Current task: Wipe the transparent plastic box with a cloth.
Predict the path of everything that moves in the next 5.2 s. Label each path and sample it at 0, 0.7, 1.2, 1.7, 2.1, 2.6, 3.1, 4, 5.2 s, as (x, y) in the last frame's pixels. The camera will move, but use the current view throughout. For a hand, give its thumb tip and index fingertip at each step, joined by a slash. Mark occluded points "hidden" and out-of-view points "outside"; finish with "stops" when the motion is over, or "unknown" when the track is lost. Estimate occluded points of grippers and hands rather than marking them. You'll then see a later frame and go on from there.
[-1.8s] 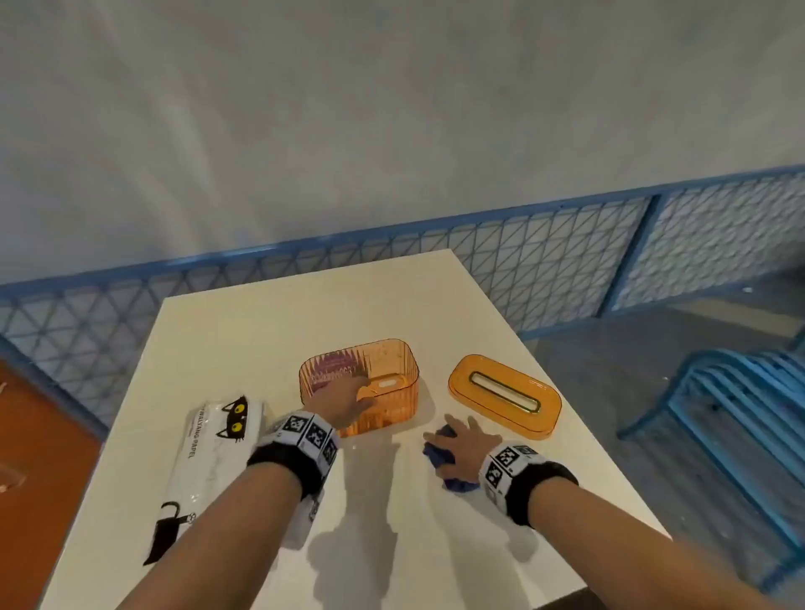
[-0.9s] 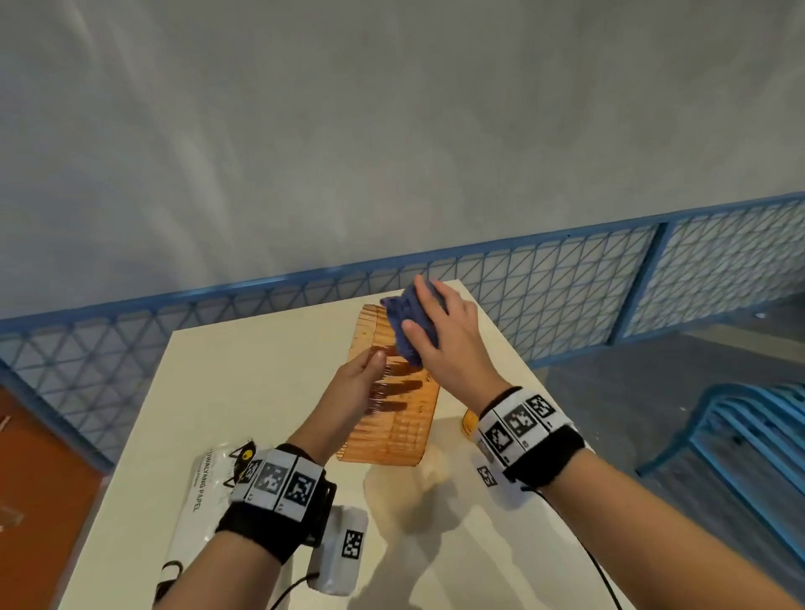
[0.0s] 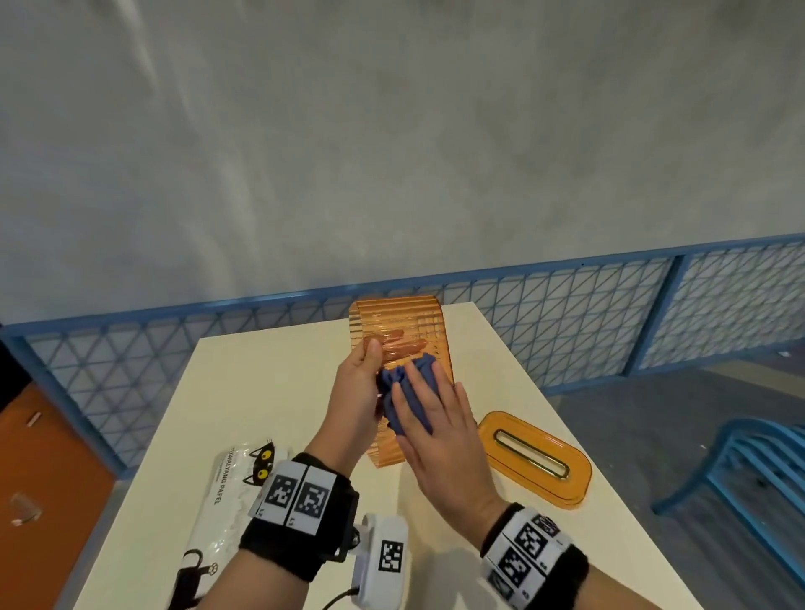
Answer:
orange transparent plastic box: (401, 375) (384, 407) (367, 399) (376, 414) (374, 417) (389, 400) (389, 409) (378, 403) (359, 421)
blue cloth: (409, 392) (389, 374) (362, 359) (363, 357) (395, 374) (382, 375) (363, 367) (394, 457) (356, 407)
left hand: (377, 335)/(405, 335) (334, 323)/(386, 332) (341, 335)/(377, 333) (346, 346)/(388, 333) (347, 357)/(403, 356) (354, 368)/(387, 368) (356, 378)/(391, 377) (324, 361)/(390, 366) (296, 348)/(356, 359)
right hand: (400, 427)/(396, 383) (388, 391)/(370, 350) (361, 365)/(338, 322) (361, 380)/(342, 344) (390, 371)/(372, 336) (380, 383)/(354, 342) (359, 360)/(338, 324) (431, 531)/(354, 476) (376, 454)/(325, 402)

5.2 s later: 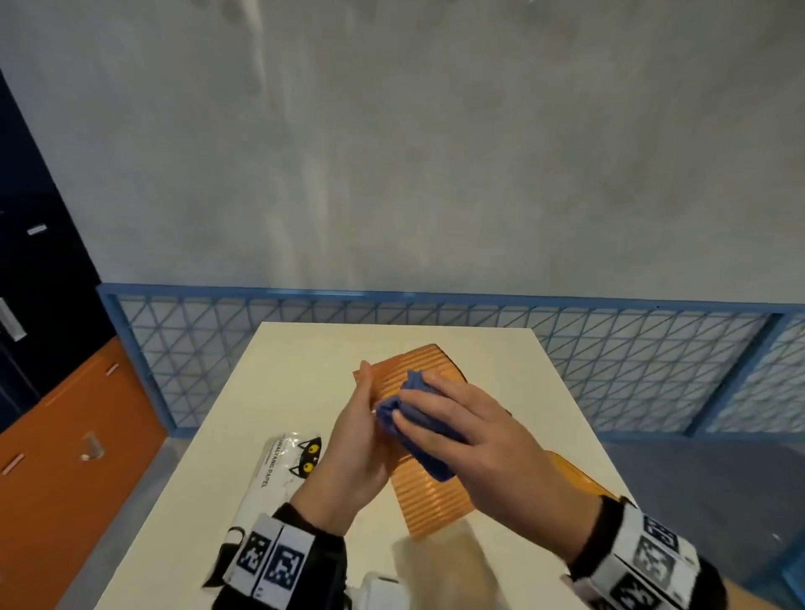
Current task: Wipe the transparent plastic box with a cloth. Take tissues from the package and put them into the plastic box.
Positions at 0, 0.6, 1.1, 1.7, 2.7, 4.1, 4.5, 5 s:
orange transparent plastic box: (421, 440) (412, 424) (419, 448) (422, 465) (447, 476) stops
blue cloth: (421, 425) (427, 387) (419, 429) (462, 423) (525, 552) (483, 569) stops
plastic tissue package with cat print: (270, 501) (270, 501) (270, 501) (270, 501) (270, 501) (245, 539) (238, 543) (227, 544)
left hand: (370, 355)/(425, 375) (416, 370)/(447, 376) (376, 377)/(418, 394) (419, 431)/(415, 438) (403, 494)/(426, 489) (187, 550)/(211, 533) (163, 556)/(188, 551) (139, 555)/(89, 562)
right hand: (434, 477)/(393, 415) (423, 386)/(388, 347) (414, 437)/(384, 403) (456, 417)/(443, 392) (508, 566)/(501, 533) (340, 497)/(343, 517) (335, 499)/(342, 517) (343, 489)/(347, 508)

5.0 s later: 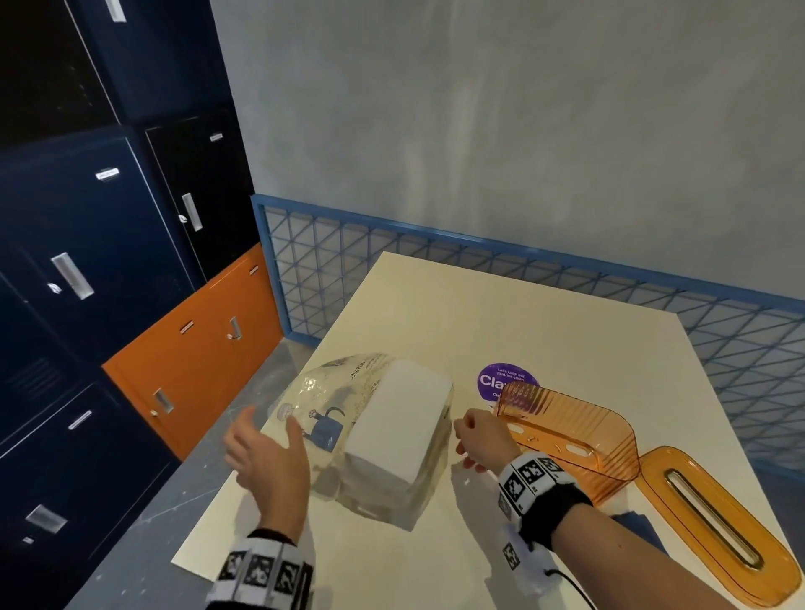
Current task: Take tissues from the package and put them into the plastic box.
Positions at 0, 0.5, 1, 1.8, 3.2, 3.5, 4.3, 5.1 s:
orange transparent plastic box: (566, 443) (558, 441) (537, 447) (544, 454) stops
bunch of white tissues: hidden hidden hidden (404, 365) (415, 388) (419, 378) (553, 440) (540, 454)
left hand: (294, 418)/(259, 411) (444, 417)/(417, 406) (420, 411)/(411, 398) (380, 377)/(385, 378) (376, 393)/(367, 374) (375, 380)/(368, 366) (499, 404)/(498, 407) (505, 448)/(499, 442)
right hand: (457, 419)/(459, 437) (606, 434)/(623, 422) (602, 456)/(598, 452) (603, 447)/(609, 450) (449, 397)/(444, 375) (461, 377)/(458, 366) (586, 444)/(586, 438) (561, 486)/(569, 469)

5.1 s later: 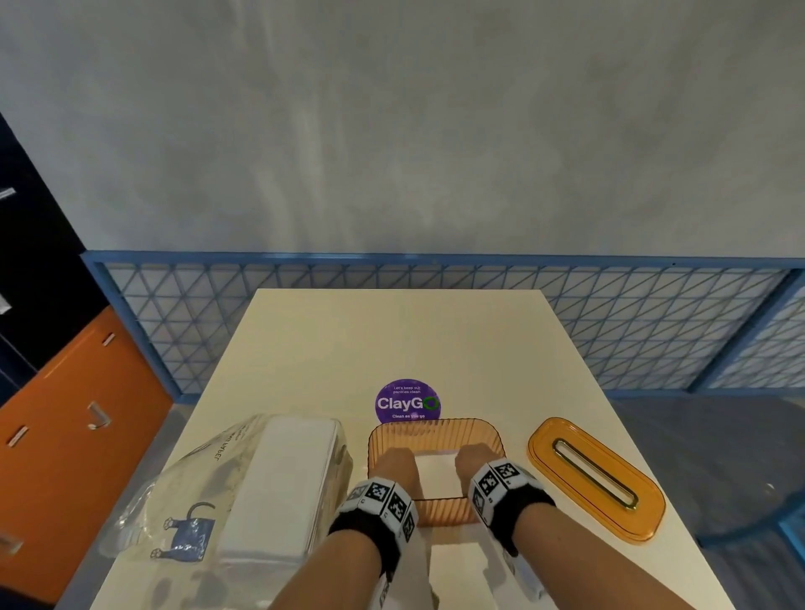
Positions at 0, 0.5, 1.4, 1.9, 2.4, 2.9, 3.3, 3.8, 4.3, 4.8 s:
bunch of white tissues: (436, 474) (425, 487) (425, 487) (425, 487) (425, 487) (425, 487) (425, 487) (425, 487) (425, 487) hidden
bunch of white tissues: hidden hidden hidden (277, 467) (305, 436) (326, 474) (239, 472) (247, 477) (343, 444) (434, 469)
left hand: (409, 474)/(404, 467) (305, 445)/(297, 433) (305, 451)/(293, 454) (288, 479)/(284, 446) (285, 443)/(306, 397) (298, 446)/(276, 415) (226, 454)/(230, 422) (234, 486)/(224, 456) (323, 419)/(314, 424) (384, 448)/(388, 410)
right hand: (467, 493)/(473, 471) (498, 421)/(499, 418) (496, 437)/(491, 458) (497, 438)/(492, 460) (446, 384)/(444, 405) (359, 411)/(350, 397) (329, 402)/(319, 383) (337, 447)/(328, 420) (416, 405)/(410, 398) (473, 457)/(471, 452)

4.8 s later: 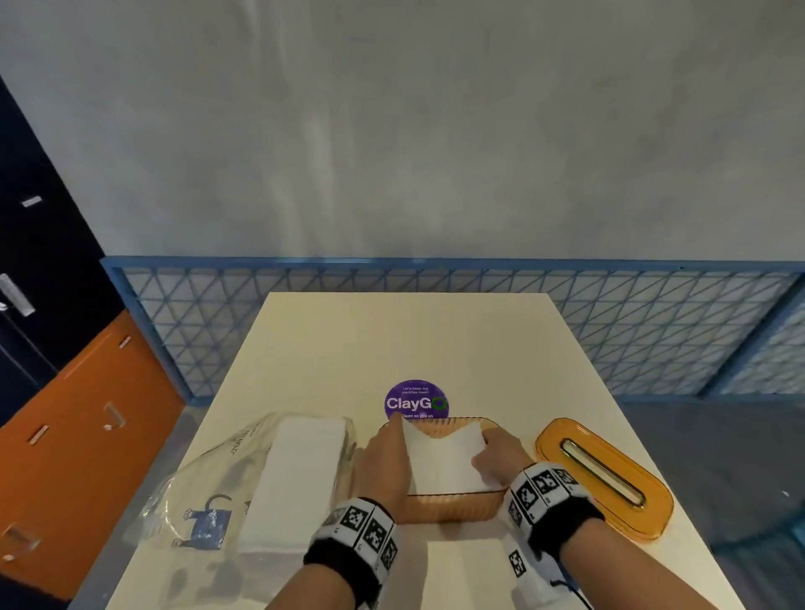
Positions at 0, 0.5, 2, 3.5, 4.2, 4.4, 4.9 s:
bunch of white tissues: (444, 458) (451, 466) (439, 483) stops
bunch of white tissues: hidden hidden (299, 450) (245, 457) (259, 471) (267, 482) (413, 437)
left hand: (394, 445)/(398, 408) (419, 459)/(424, 442) (315, 449)/(304, 456) (256, 458)/(228, 449) (234, 476)/(231, 452) (243, 478)/(236, 453) (375, 426)/(362, 417)
right hand: (481, 455)/(479, 450) (482, 449)/(477, 443) (501, 451)/(499, 416) (317, 410)/(305, 391) (337, 452)/(338, 423) (341, 459)/(338, 433) (464, 419)/(460, 412)

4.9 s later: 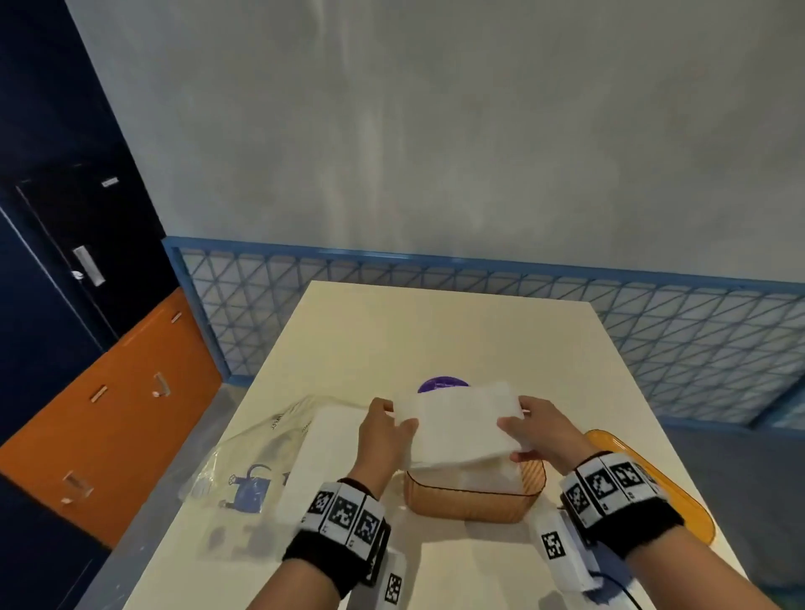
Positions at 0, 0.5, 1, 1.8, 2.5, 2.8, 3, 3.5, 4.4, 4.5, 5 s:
bunch of white tissues: (458, 424) (486, 455) (479, 460) (457, 469) stops
bunch of white tissues: hidden hidden hidden hidden (328, 438) (326, 402) (365, 413) (355, 421) (322, 444) (322, 443) (445, 429)
left hand: (409, 415)/(397, 405) (427, 440)/(433, 402) (453, 461)/(455, 458) (373, 454)/(340, 436) (337, 455)/(337, 431) (313, 429)/(317, 399) (336, 451)/(361, 402) (310, 436)/(278, 417) (283, 463)/(273, 442) (285, 460)/(275, 442) (392, 412)/(384, 418)
right hand: (498, 418)/(494, 411) (506, 458)/(508, 447) (500, 469)/(495, 463) (528, 442)/(519, 421) (531, 443)/(521, 419) (491, 408)/(491, 393) (411, 372)/(396, 414) (367, 404)/(362, 389) (365, 430)/(360, 409) (366, 432)/(362, 411) (484, 425)/(480, 430)

